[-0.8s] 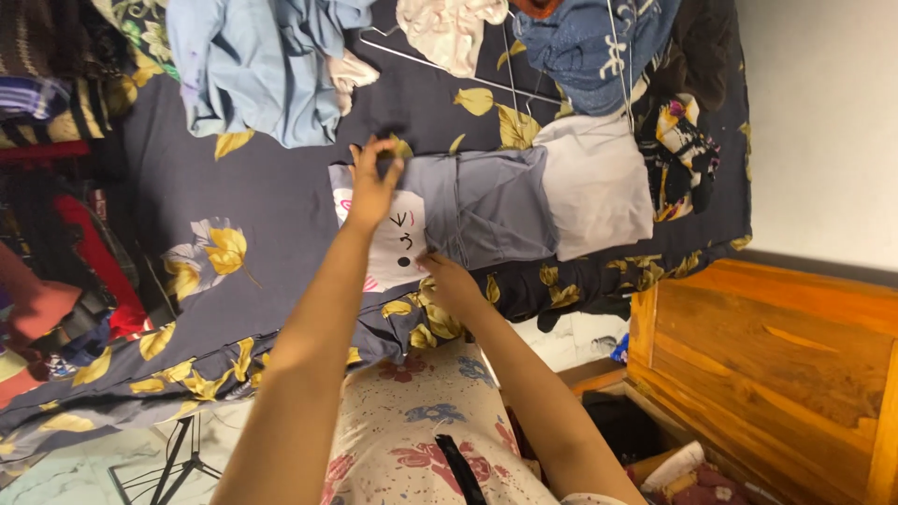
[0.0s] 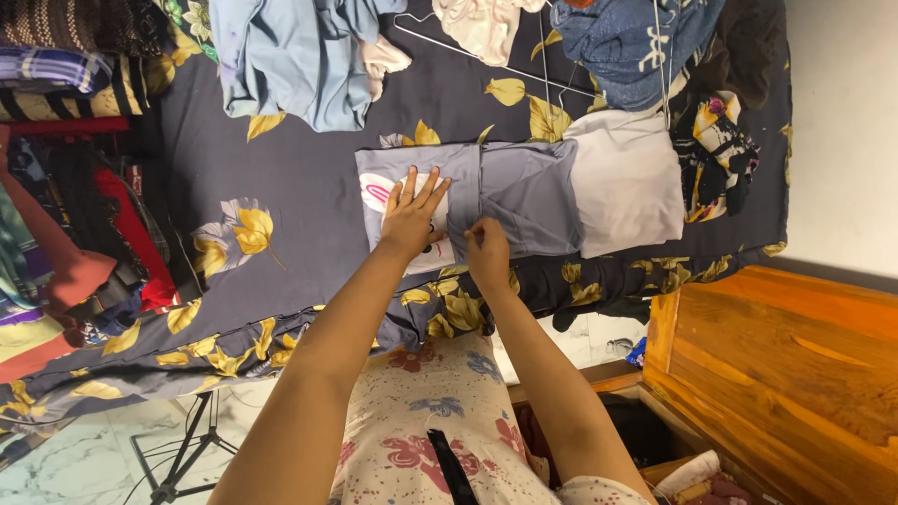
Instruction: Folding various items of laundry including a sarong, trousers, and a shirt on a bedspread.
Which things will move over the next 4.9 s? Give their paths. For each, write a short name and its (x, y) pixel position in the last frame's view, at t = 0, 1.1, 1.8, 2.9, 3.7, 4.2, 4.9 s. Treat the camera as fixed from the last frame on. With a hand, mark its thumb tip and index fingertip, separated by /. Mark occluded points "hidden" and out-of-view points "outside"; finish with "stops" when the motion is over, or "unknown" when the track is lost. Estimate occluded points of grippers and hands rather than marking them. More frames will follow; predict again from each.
lavender shirt with bunny print: (467, 201) (478, 211) (470, 217) (477, 245) (470, 251) (486, 253) (499, 222)
left hand: (444, 237)/(449, 180) (443, 260)/(438, 208) (444, 284)/(443, 269) (404, 261)/(400, 242) (489, 287)/(475, 236) (460, 276)/(420, 257) (469, 310)/(445, 272)
right hand: (466, 232)/(474, 229) (450, 242)/(443, 211) (505, 161)/(507, 164) (428, 247)/(451, 213) (540, 226)/(520, 227) (525, 259)/(546, 230) (544, 221)/(542, 208)

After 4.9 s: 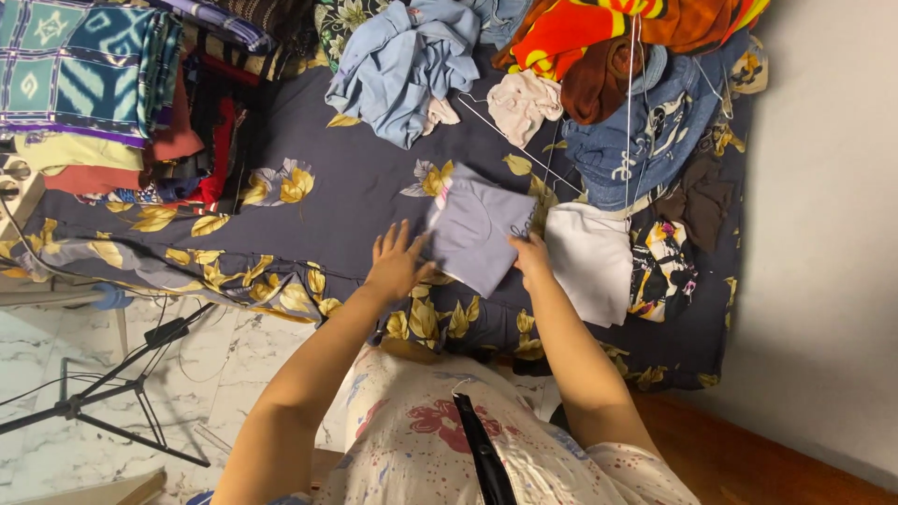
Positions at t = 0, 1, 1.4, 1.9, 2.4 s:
lavender shirt with bunny print: (477, 229) (477, 248) (478, 247) (486, 242) (450, 239)
left hand: (434, 266)/(427, 232) (476, 208)/(475, 201) (460, 217)/(443, 209) (457, 248)/(458, 225) (429, 259)/(457, 213)
right hand: (509, 236)/(510, 230) (506, 273)/(516, 244) (500, 271)/(509, 239) (503, 265)/(514, 232) (491, 216)/(474, 188)

